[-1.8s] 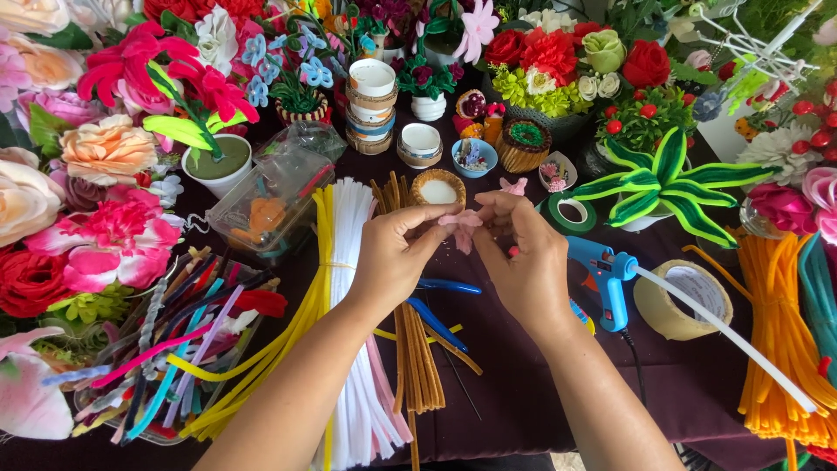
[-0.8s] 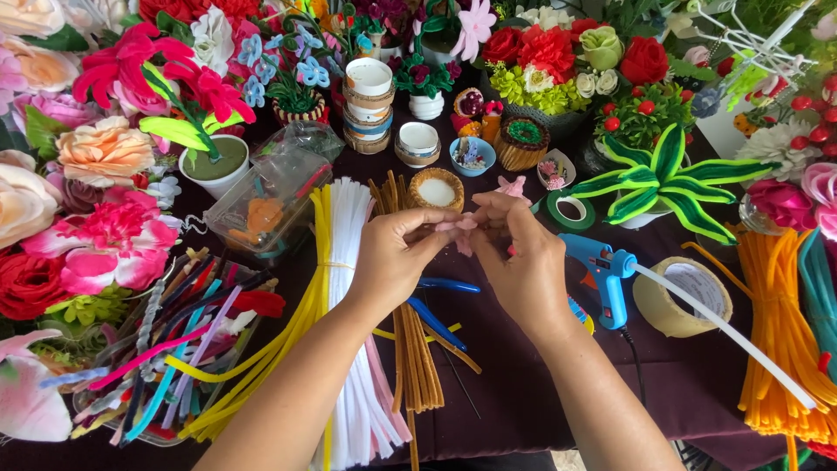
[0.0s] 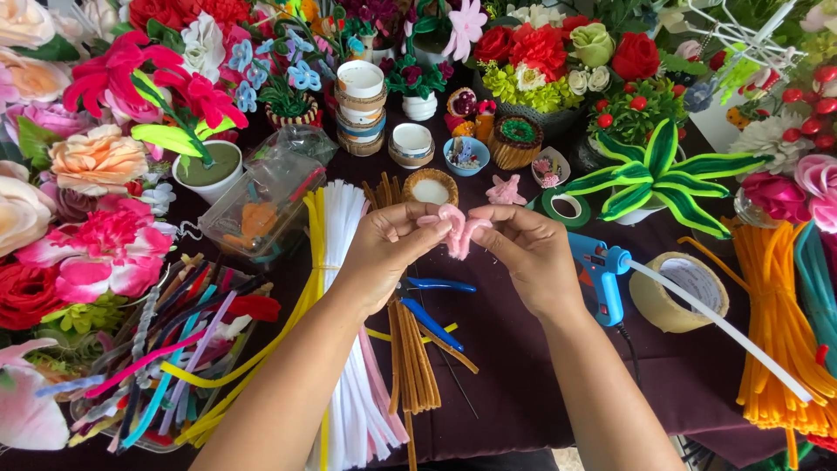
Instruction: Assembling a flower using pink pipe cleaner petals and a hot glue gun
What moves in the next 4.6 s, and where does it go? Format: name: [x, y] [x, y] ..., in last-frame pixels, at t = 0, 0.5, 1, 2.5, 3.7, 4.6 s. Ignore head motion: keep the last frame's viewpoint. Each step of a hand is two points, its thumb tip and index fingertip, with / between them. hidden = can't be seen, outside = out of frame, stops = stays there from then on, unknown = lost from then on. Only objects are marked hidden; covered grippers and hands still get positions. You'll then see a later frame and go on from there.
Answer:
pink pipe cleaner flower: [455, 229] [457, 226] [453, 215] [469, 248] [441, 214] [462, 232]
left hand: [449, 226]/[452, 212] [454, 224]/[456, 208] [455, 215]/[455, 196] [469, 260]/[454, 246] [457, 220]/[459, 231] [465, 246]/[466, 247]
right hand: [465, 232]/[468, 214] [471, 223]/[471, 220] [453, 236]/[475, 193] [478, 252]/[499, 231] [484, 235]/[490, 240] [463, 244]/[480, 224]

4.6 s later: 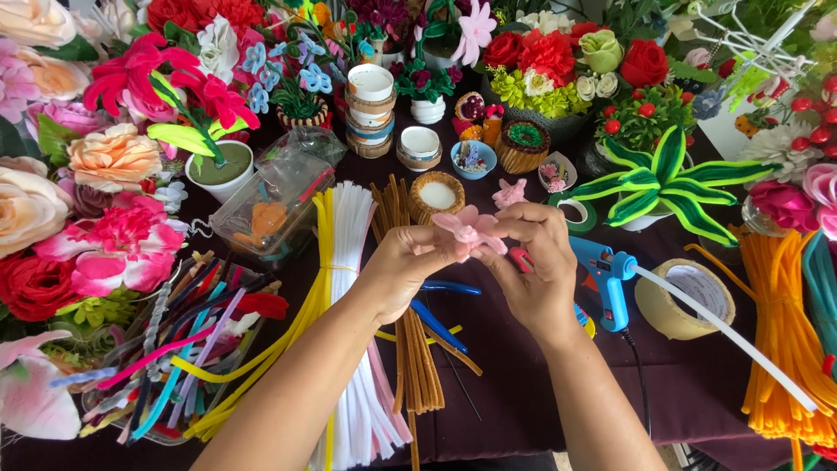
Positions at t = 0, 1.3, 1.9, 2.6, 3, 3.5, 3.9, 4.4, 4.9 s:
pink pipe cleaner flower: [469, 234] [480, 260] [480, 270] [458, 230] [457, 242] [452, 235] [451, 234] [469, 257] [464, 248]
left hand: [472, 248]/[474, 249] [474, 263]/[474, 261] [472, 272]/[469, 269] [453, 237]/[442, 231] [464, 243]/[458, 234] [469, 252]/[460, 252] [475, 254]/[459, 257] [491, 268]/[470, 274] [479, 258]/[454, 273]
right hand: [471, 246]/[488, 226] [489, 233]/[502, 207] [517, 230]/[505, 211] [471, 256]/[494, 220] [465, 257]/[469, 246] [473, 246]/[475, 234] [463, 247]/[467, 236] [474, 256]/[488, 253] [478, 251]/[481, 238]

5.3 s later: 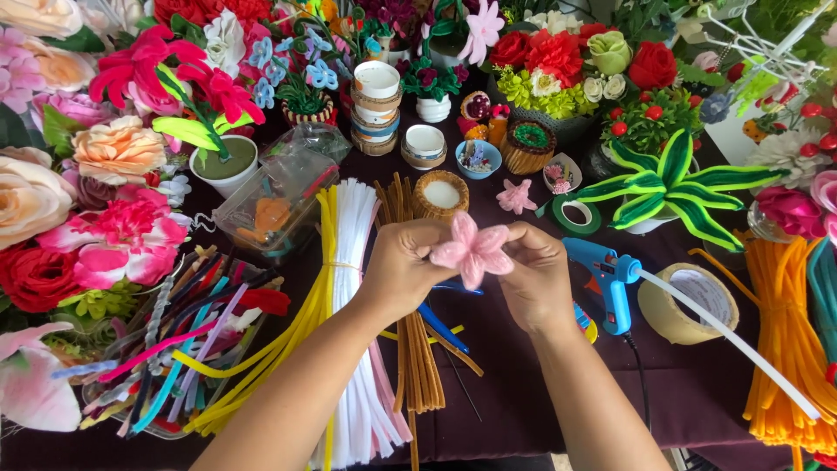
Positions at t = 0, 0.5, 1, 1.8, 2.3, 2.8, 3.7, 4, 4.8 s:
pink pipe cleaner flower: [472, 250] [463, 235] [472, 252] [454, 231] [456, 231] [447, 213] [474, 226] [459, 212] [453, 223]
left hand: [484, 261]/[467, 266] [457, 227]/[461, 229] [467, 243]/[475, 241] [446, 223]/[450, 229] [440, 222]/[452, 228] [477, 222]/[473, 212] [472, 238]/[484, 228] [454, 220]/[465, 217] [443, 221]/[442, 211]
right hand: [481, 254]/[490, 245] [521, 219]/[521, 219] [500, 235]/[511, 224] [482, 261]/[511, 226] [457, 257]/[498, 234] [475, 237]/[510, 212] [476, 236]/[517, 207] [487, 217]/[509, 213] [489, 194]/[499, 176]

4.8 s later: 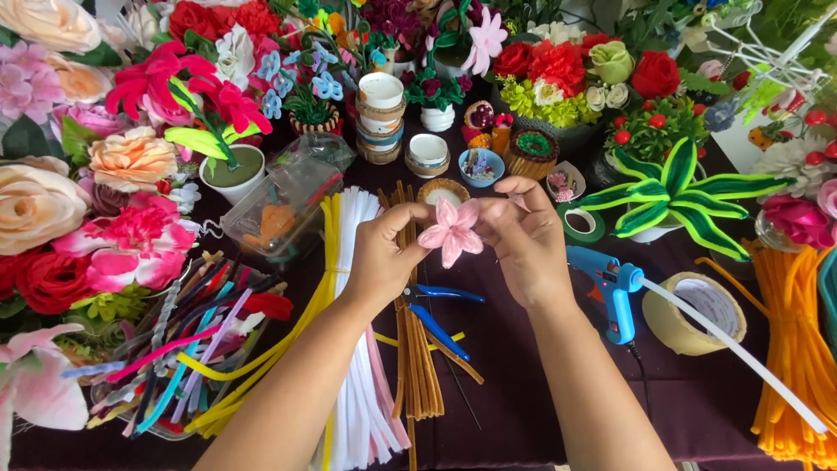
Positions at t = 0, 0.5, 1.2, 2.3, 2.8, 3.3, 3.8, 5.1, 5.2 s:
pink pipe cleaner flower: [452, 230] [455, 222] [469, 239] [461, 234] [454, 225] [453, 234] [453, 233] [464, 248] [461, 247]
left hand: [443, 228]/[442, 219] [444, 226]/[448, 222] [460, 243]/[464, 242] [455, 237]/[456, 254] [444, 226]/[446, 226] [448, 234]/[447, 232] [449, 229]/[450, 231] [461, 243]/[466, 241] [461, 242]/[467, 239]
right hand: [489, 203]/[499, 185] [477, 212]/[494, 196] [471, 220]/[496, 186] [479, 230]/[504, 201] [459, 240]/[466, 215] [468, 231]/[460, 222] [469, 227]/[464, 231] [479, 229]/[470, 204] [479, 233]/[469, 217]

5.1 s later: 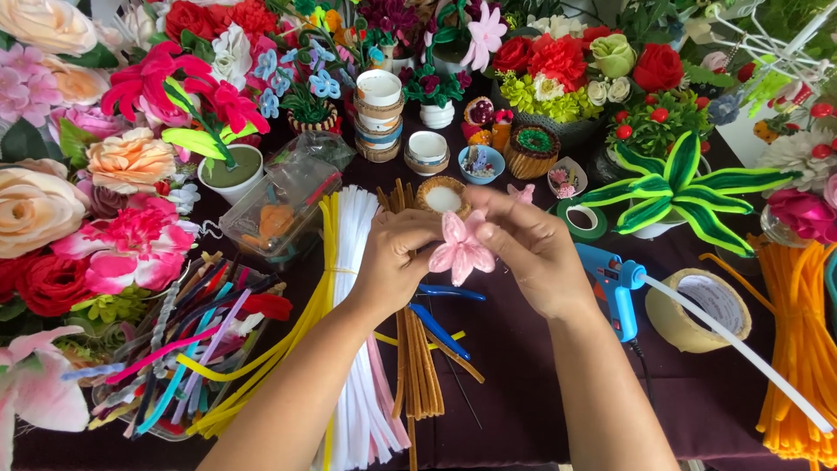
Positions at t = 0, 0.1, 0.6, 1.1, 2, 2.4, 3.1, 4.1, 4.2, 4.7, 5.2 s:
pink pipe cleaner flower: [462, 246] [459, 245] [442, 221] [447, 230] [448, 234] [451, 235] [451, 238] [445, 224] [445, 225] [446, 222] [439, 220]
left hand: [459, 240]/[464, 239] [459, 239]/[465, 237] [436, 225]/[436, 208] [443, 235]/[441, 212] [448, 220]/[456, 219] [450, 224]/[457, 220] [452, 225]/[455, 219] [442, 226]/[437, 208] [439, 227]/[439, 213] [437, 227]/[432, 212] [427, 210]/[437, 226]
right hand: [477, 226]/[467, 201] [476, 230]/[466, 214] [448, 239]/[456, 207] [455, 237]/[458, 199] [455, 230]/[468, 195] [454, 228]/[477, 197] [458, 225]/[491, 202] [451, 229]/[478, 191] [450, 230]/[475, 195] [438, 241]/[474, 195] [446, 237]/[473, 190]

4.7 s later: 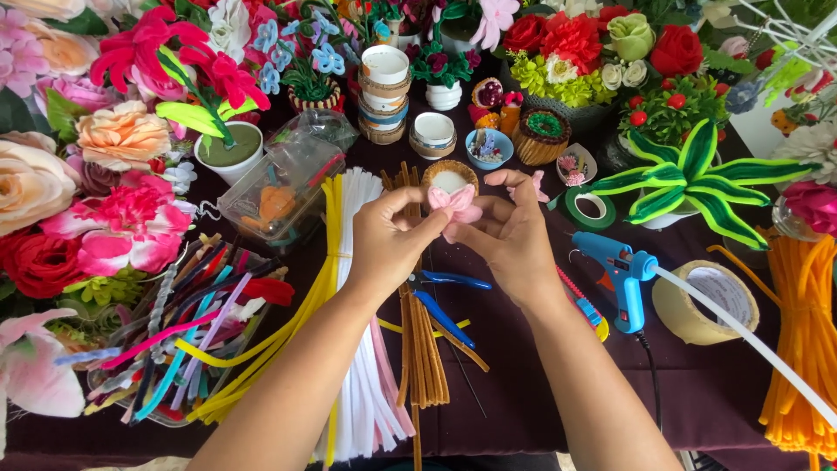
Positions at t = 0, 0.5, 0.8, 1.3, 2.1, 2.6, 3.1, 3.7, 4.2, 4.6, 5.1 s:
pink pipe cleaner flower: [454, 208] [447, 206] [451, 206] [453, 215] [446, 189] [448, 193] [465, 218] [449, 201] [450, 204] [448, 206] [441, 197]
left hand: [444, 213]/[440, 197] [436, 196]/[445, 212] [427, 215]/[445, 197] [448, 219]/[453, 205] [446, 212]/[451, 199] [451, 218]/[452, 204] [465, 225]/[462, 221] [444, 207]/[449, 204] [434, 206]/[442, 203] [435, 210]/[446, 209] [423, 200]/[436, 205]
right hand: [445, 229]/[483, 181] [454, 224]/[482, 175] [461, 223]/[489, 172] [476, 222]/[496, 171] [481, 196]/[475, 202] [457, 210]/[486, 184] [472, 221]/[522, 191] [468, 218]/[499, 191] [473, 209]/[512, 171] [482, 209]/[509, 182] [456, 218]/[485, 190]

